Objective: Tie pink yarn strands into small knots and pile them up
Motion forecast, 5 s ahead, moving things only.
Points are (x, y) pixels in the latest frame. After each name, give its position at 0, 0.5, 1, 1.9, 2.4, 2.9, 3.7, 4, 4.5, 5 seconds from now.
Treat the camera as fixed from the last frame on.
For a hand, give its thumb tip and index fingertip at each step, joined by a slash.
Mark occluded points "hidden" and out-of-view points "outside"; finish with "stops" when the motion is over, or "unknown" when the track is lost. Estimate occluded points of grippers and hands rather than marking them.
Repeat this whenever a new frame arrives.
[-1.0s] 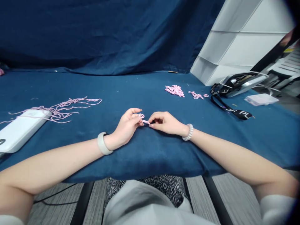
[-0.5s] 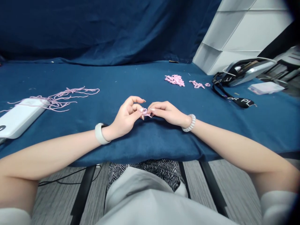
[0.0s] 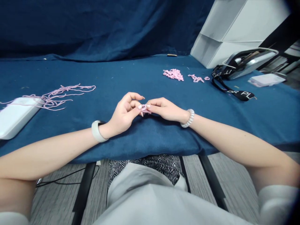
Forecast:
pink yarn strand: (144, 109) (144, 109) (144, 108) (143, 106) (139, 106) (141, 102) (139, 99) (139, 98) (139, 102) (139, 101)
left hand: (145, 107)/(142, 100) (146, 107)/(143, 100) (145, 107)/(142, 99) (144, 104)/(140, 97) (140, 97)/(134, 91) (137, 93)/(133, 90) (144, 99)/(140, 91) (145, 101)/(140, 93) (142, 99)/(133, 94) (144, 100)/(131, 100)
right hand: (144, 108)/(148, 115) (146, 110)/(150, 115) (147, 111)/(151, 115) (144, 111)/(148, 116) (142, 116)/(148, 120) (144, 106)/(149, 110) (142, 103)/(144, 110) (142, 105)/(143, 112) (141, 110)/(145, 115) (143, 110)/(147, 116)

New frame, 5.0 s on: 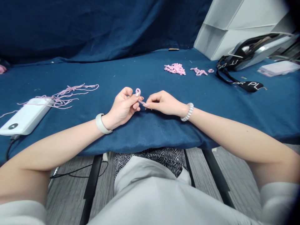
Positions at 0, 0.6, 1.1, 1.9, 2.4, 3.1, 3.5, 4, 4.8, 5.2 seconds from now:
pink yarn strand: (139, 96) (146, 101) (147, 101) (146, 104) (147, 102) (146, 98) (145, 96) (143, 98) (149, 112) (150, 114)
left hand: (144, 95)/(132, 95) (146, 98)/(143, 96) (149, 101)/(141, 99) (154, 109)/(150, 107) (152, 104)/(144, 103) (148, 100)/(141, 100) (145, 98)/(141, 98) (145, 99)/(141, 100) (155, 111)/(146, 110) (154, 114)/(149, 113)
right hand: (143, 105)/(148, 111) (148, 100)/(154, 105) (148, 98)/(151, 104) (144, 102)/(153, 108) (141, 99)/(149, 110) (146, 92)/(151, 101) (145, 96)/(149, 102) (145, 106)/(148, 108) (150, 111)/(153, 111) (150, 115)/(152, 115)

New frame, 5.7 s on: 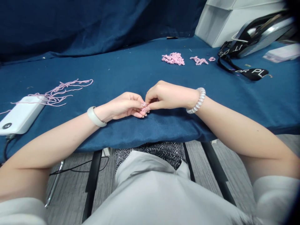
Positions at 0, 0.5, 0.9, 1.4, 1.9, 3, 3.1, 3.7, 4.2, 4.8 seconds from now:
pink yarn strand: (145, 108) (144, 110) (144, 111) (143, 99) (143, 96) (142, 95) (141, 94) (140, 94) (141, 94) (142, 90)
left hand: (147, 107)/(145, 106) (139, 96)/(143, 102) (144, 99)/(144, 103) (146, 103)/(144, 102) (144, 99)/(143, 98) (144, 97)/(142, 96) (144, 97)/(142, 96) (145, 95)/(140, 98) (145, 95)/(140, 98) (141, 93)/(137, 95)
right hand: (144, 110)/(149, 110) (145, 110)/(149, 113) (147, 110)/(149, 114) (141, 100)/(147, 102) (142, 97)/(146, 100) (140, 95)/(143, 98) (140, 95)/(143, 98) (138, 95)/(142, 98) (138, 88)/(144, 96) (145, 82)/(153, 93)

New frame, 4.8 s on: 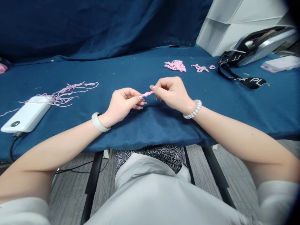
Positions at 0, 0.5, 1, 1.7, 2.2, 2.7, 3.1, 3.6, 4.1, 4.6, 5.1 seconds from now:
pink yarn strand: (147, 94) (147, 97) (148, 96) (146, 98) (146, 99) (146, 100) (144, 99) (145, 99) (142, 97) stops
left hand: (146, 97)/(141, 99) (147, 99)/(142, 101) (143, 98)/(139, 95) (143, 101)/(142, 100) (143, 100)/(142, 103) (143, 101)/(142, 104) (141, 100)/(139, 103) (145, 98)/(141, 102) (148, 100)/(143, 98) (143, 93)/(139, 99) (140, 91)/(140, 99)
right hand: (149, 87)/(157, 97) (142, 97)/(148, 102) (142, 101)/(148, 102) (142, 103)/(147, 103) (141, 103)/(147, 104) (142, 102)/(147, 106) (142, 101)/(148, 107) (141, 98)/(148, 107) (142, 97)/(149, 103) (140, 99)/(146, 106) (142, 98)/(147, 104)

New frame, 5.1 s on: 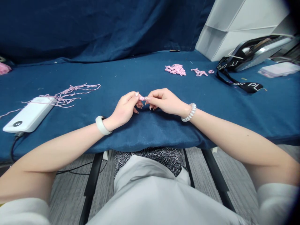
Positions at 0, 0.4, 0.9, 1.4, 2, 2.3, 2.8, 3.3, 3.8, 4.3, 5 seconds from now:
pink yarn strand: (142, 98) (144, 100) (142, 97) (161, 81) (178, 76) (178, 77) hidden hidden hidden hidden hidden
pink yarn strand: hidden hidden hidden hidden (92, 88) (92, 88) (93, 86) (93, 86) (87, 83) (115, 92) (139, 72)
left hand: (141, 94)/(142, 101) (146, 99)/(141, 104) (141, 94)/(143, 100) (137, 94)/(142, 96) (131, 83)/(131, 88) (98, 86)/(90, 87) (101, 88)/(90, 91) (95, 90)/(91, 90) (88, 85)/(84, 84) (125, 72)/(127, 67) (114, 52)/(112, 83)
right hand: (144, 100)/(148, 106) (142, 102)/(148, 108) (144, 101)/(149, 106) (163, 83)/(167, 87) (179, 77)/(186, 71) (177, 79)/(184, 71) (167, 75)/(178, 61) (181, 56)/(182, 50) (183, 61)/(188, 54) (143, 69)/(140, 67) (165, 69)/(162, 83)

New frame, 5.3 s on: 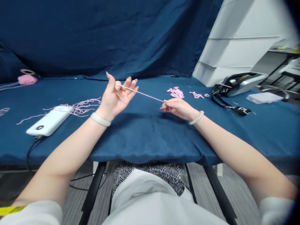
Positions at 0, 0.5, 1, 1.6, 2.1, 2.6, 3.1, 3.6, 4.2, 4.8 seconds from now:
pink yarn strand: (142, 93) (151, 93) (152, 99) (151, 115) (151, 112) (153, 108) (151, 117) (143, 101) (150, 116) (150, 117)
left hand: (109, 68)/(123, 87) (126, 83)/(130, 84) (130, 86)/(131, 87) (140, 94)/(138, 102) (135, 98)/(126, 103) (136, 92)/(139, 91) (141, 96)/(143, 94) (121, 82)/(122, 81) (150, 100)/(150, 102) (154, 105)/(154, 105)
right hand: (164, 103)/(164, 107) (183, 81)/(177, 96) (187, 79)/(188, 99) (177, 98)/(178, 102) (181, 96)/(187, 102) (168, 99)/(165, 95) (161, 100)/(161, 93) (161, 102)/(161, 95) (156, 100)/(159, 102) (151, 105)/(153, 109)

